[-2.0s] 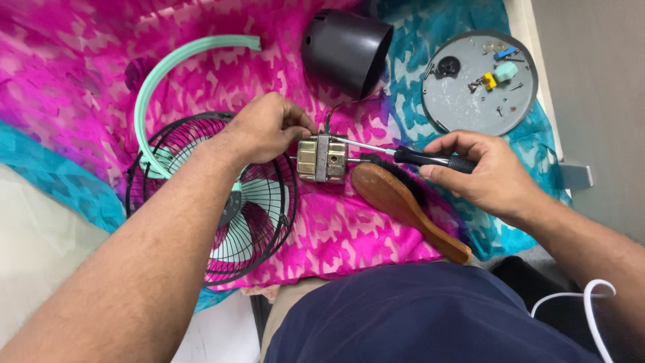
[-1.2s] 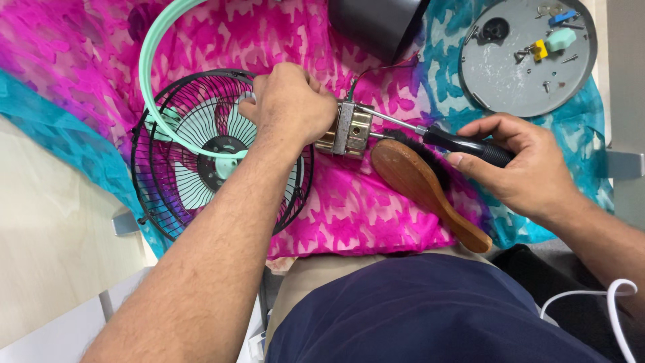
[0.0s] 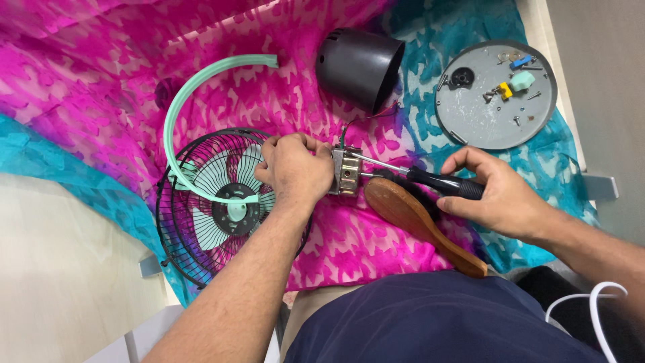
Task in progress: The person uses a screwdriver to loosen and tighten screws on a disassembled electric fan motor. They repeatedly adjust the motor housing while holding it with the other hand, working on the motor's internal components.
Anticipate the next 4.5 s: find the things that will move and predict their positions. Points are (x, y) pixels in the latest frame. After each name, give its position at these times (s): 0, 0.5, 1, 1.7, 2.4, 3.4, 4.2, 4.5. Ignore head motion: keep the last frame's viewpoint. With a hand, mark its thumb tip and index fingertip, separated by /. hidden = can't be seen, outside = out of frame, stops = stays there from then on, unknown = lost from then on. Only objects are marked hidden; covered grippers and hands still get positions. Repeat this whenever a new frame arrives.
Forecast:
right hand: (440, 206)/(443, 178) (445, 175)/(441, 193) (443, 188)/(444, 164) (453, 192)/(450, 167) (448, 175)/(439, 186) (446, 191)/(447, 199) (440, 195)/(443, 189) (441, 188)/(442, 173)

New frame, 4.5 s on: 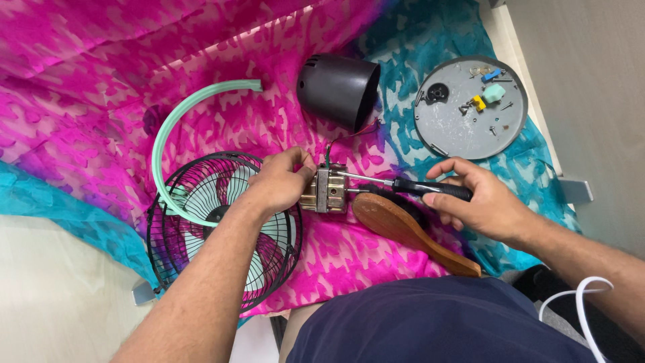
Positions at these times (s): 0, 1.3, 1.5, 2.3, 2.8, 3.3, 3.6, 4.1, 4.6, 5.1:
black-handled screwdriver: (402, 186) (395, 180) (388, 171) (343, 122) (346, 126) (359, 129) (363, 128) (354, 162) (364, 163) (409, 180)
left hand: (311, 168)/(310, 172) (305, 164)/(292, 166) (305, 162)/(294, 161) (321, 141)/(320, 149) (328, 146)/(322, 149) (338, 158)/(334, 149) (316, 156)/(311, 152) (318, 171)/(310, 173) (313, 174)/(305, 172) (310, 166)/(304, 168)
right hand: (426, 199)/(427, 183) (420, 200)/(410, 180) (415, 204)/(401, 185) (324, 151)/(332, 158) (338, 142)/(339, 150) (346, 145)/(350, 157) (352, 157)/(356, 164) (353, 187)/(352, 187) (360, 182)/(361, 183) (404, 197)/(420, 180)

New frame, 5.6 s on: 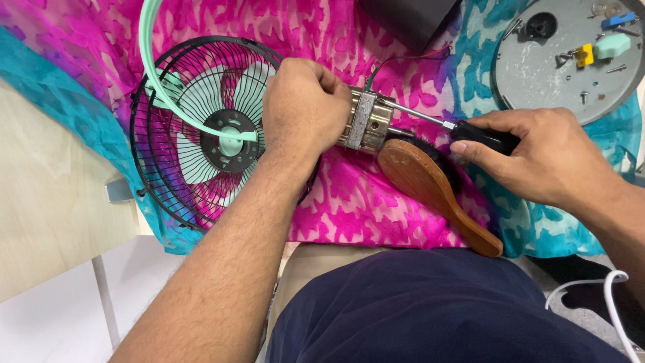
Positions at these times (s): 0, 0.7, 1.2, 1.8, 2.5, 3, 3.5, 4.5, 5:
black-handled screwdriver: (462, 131) (463, 132) (467, 132) (460, 134) (455, 134) (464, 128) (465, 120) (457, 121) (464, 107)
left hand: (343, 87)/(337, 93) (351, 90)/(348, 94) (351, 93)/(346, 99) (352, 86)/(345, 95) (351, 84)/(344, 92) (351, 84)/(344, 92) (349, 85)/(330, 95) (352, 80)/(329, 85) (347, 75)/(328, 82)
right hand: (458, 154)/(481, 130) (457, 153)/(475, 126) (462, 151)/(478, 129) (456, 154)/(471, 130) (452, 151)/(466, 128) (454, 141)/(467, 125) (464, 138)/(474, 113) (460, 124)/(454, 113) (469, 126)/(474, 101)

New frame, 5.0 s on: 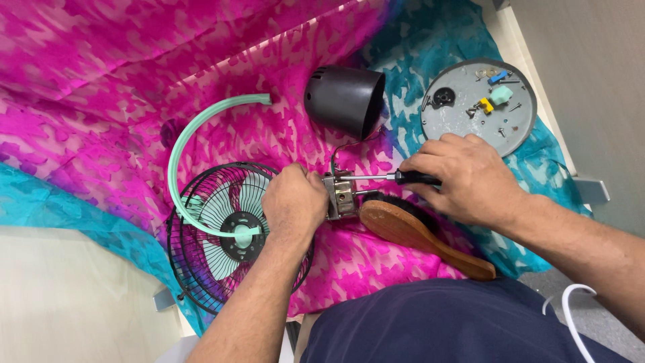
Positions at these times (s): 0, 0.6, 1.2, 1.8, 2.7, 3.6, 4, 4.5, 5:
left hand: (314, 173)/(303, 181) (311, 178)/(306, 186) (312, 181)/(308, 180) (312, 180)/(310, 177) (316, 176)/(311, 170) stops
right hand: (411, 190)/(408, 171) (404, 196)/(402, 178) (422, 201)/(400, 178) (413, 191)/(392, 167) (415, 203)/(420, 180) (411, 189)/(423, 188) (414, 198)/(420, 175) (415, 198)/(417, 181) (426, 202)/(423, 175)

